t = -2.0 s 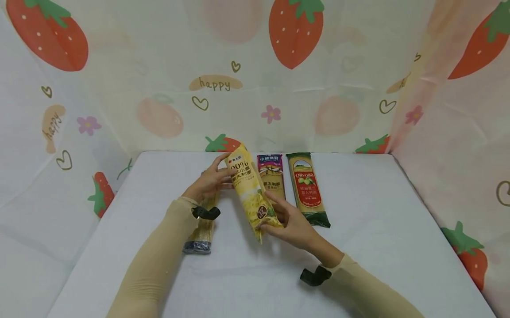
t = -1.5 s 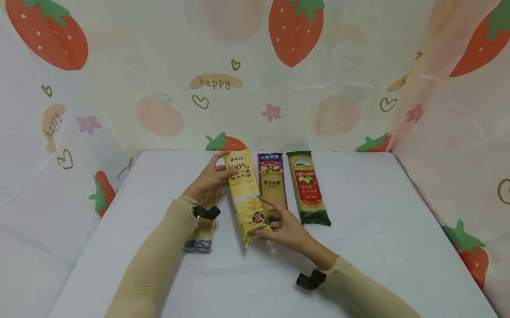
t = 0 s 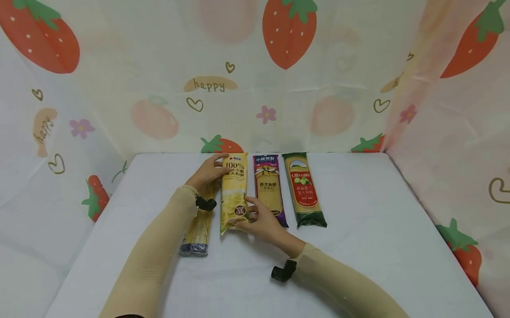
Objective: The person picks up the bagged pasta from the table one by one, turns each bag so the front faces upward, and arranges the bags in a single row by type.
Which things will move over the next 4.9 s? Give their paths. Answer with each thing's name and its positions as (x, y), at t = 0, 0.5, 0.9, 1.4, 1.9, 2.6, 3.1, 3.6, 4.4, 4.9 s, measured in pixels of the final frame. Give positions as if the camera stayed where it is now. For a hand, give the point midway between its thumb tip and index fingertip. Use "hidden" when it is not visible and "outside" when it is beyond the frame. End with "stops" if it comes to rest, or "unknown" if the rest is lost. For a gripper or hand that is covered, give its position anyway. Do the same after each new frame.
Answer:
left hand: (229, 161) (230, 162) (228, 162) (229, 163) (221, 161) (209, 170) (210, 173) (209, 175) (207, 178) (208, 174)
right hand: (238, 206) (236, 206) (235, 205) (236, 206) (235, 208) (211, 223) (204, 229) (200, 232) (199, 233) (202, 229)

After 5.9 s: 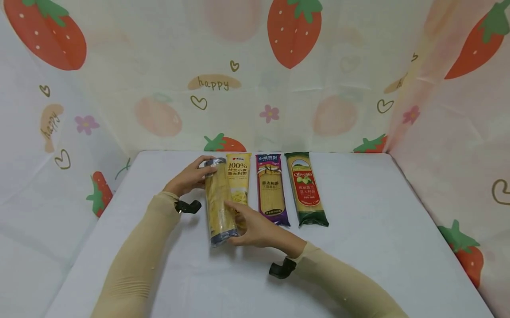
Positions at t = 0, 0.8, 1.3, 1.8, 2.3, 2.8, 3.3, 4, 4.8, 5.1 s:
clear and navy La Sicilia spaghetti bag: (219, 200) (225, 197) (228, 194) (228, 193) (228, 191) (227, 190) (228, 196) (228, 195) (212, 191) (209, 188)
left hand: (216, 163) (220, 161) (213, 157) (214, 162) (214, 161) (215, 158) (216, 160) (211, 160) (199, 159) (200, 156)
right hand: (225, 215) (228, 216) (234, 209) (235, 207) (236, 204) (234, 209) (238, 209) (237, 211) (220, 207) (217, 204)

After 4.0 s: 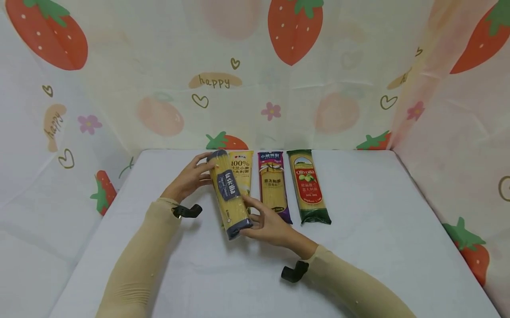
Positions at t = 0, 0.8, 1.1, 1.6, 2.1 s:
clear and navy La Sicilia spaghetti bag: (229, 193) (214, 189) (211, 186) (209, 187) (205, 187)
left hand: (213, 158) (201, 157) (202, 155) (208, 155) (208, 158)
right hand: (239, 209) (222, 206) (219, 203) (215, 203) (208, 203)

